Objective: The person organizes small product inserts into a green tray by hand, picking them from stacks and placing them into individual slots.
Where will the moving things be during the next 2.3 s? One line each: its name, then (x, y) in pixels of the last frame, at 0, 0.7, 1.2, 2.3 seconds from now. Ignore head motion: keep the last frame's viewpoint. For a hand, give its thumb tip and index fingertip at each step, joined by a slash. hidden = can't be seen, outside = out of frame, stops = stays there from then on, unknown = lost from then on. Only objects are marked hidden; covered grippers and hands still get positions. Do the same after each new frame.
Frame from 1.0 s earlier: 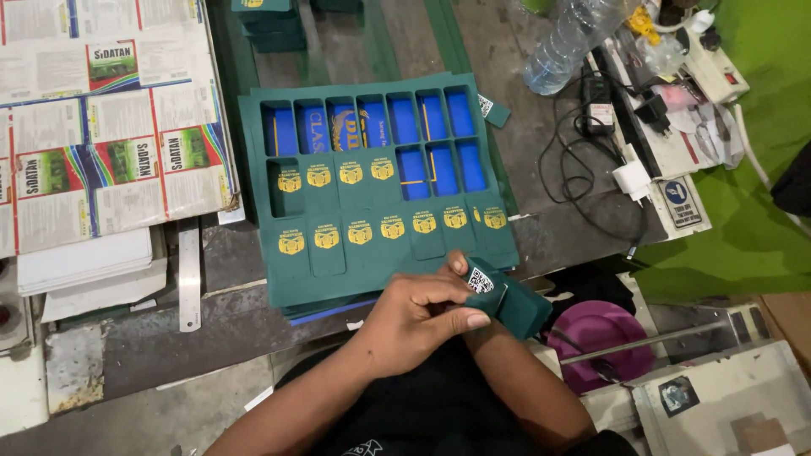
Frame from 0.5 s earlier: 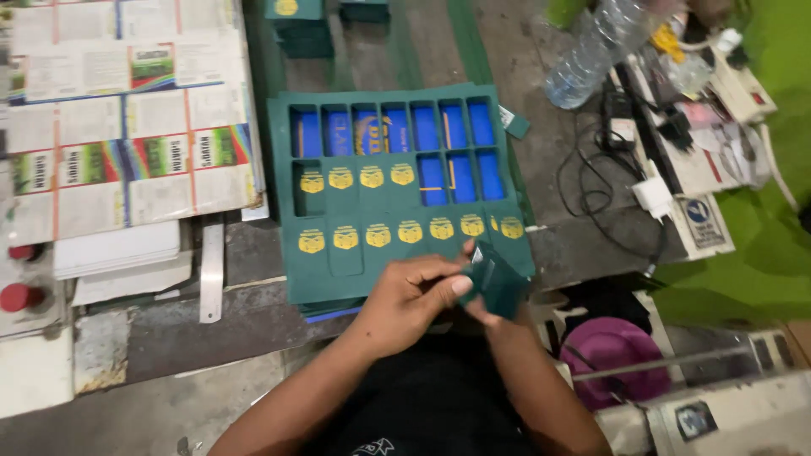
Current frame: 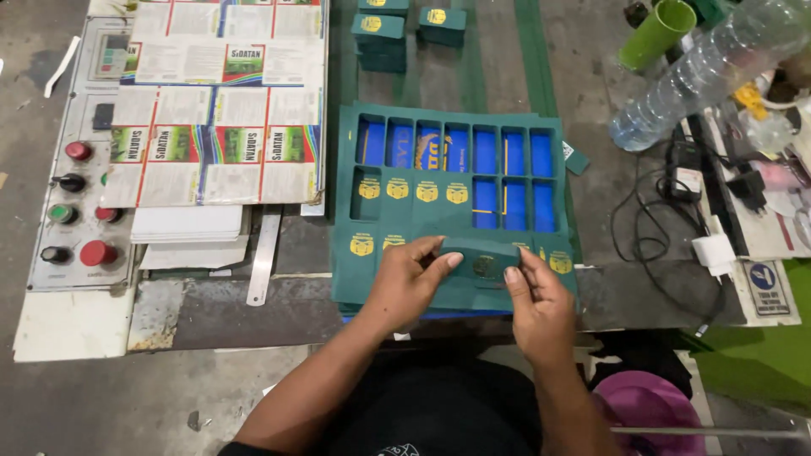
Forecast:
bunch of green inserts with yellow logo: (479, 265) (459, 226) (421, 193) outside
left hand: (459, 258)/(452, 246) (434, 227)/(436, 227) (417, 192)/(408, 198) (284, 89)/(277, 102)
right hand: (513, 270)/(518, 247) (488, 212)/(480, 198) (428, 217)/(423, 144) (438, 10)/outside

